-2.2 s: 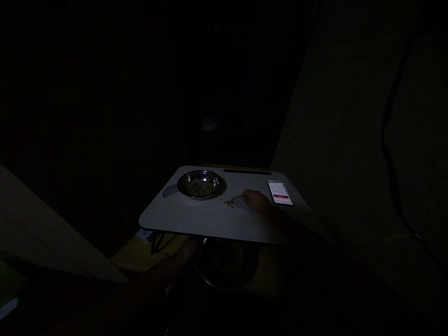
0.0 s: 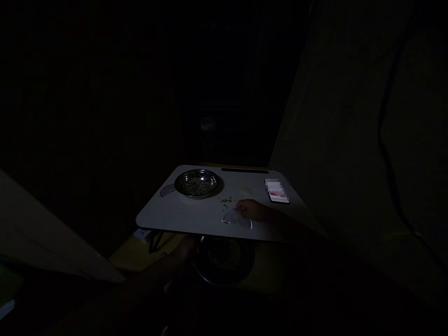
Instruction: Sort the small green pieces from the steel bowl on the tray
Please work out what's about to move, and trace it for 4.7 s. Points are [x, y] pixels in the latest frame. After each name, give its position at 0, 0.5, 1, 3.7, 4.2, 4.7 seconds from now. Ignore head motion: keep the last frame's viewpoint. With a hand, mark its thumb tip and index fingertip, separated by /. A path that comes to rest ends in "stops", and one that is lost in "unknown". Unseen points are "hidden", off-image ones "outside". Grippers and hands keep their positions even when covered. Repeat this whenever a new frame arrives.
clear plastic protractor: [237, 218] [237, 226] [239, 221] [226, 216] [226, 222] [225, 227]
bunch of small green pieces: [227, 222] [225, 234] hidden hidden hidden hidden
right hand: [240, 212]/[237, 213] [239, 221]/[235, 222] [241, 215]/[237, 216] [230, 210]/[225, 209] [228, 215]/[223, 215] [227, 221]/[222, 221]

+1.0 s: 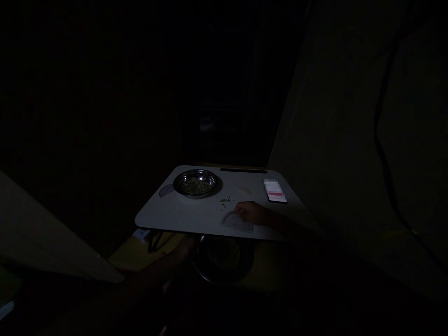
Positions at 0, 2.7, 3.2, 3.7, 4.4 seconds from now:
clear plastic protractor: [237, 220] [225, 216] [224, 221] [224, 227] [239, 211]
left hand: [204, 239]/[203, 243] [199, 245]/[200, 247] stops
right hand: [240, 215]/[235, 216] [228, 209]/[224, 209] [227, 215]/[222, 214] [226, 221]/[221, 220] [242, 206]/[238, 206]

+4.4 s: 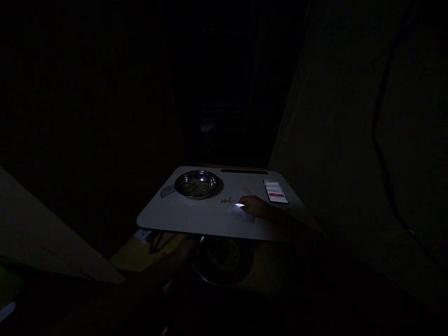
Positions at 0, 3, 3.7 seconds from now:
clear plastic protractor: [240, 212] [242, 198] [244, 201]
right hand: [243, 207]/[239, 207] [247, 195]/[243, 195] [250, 197]/[246, 196]

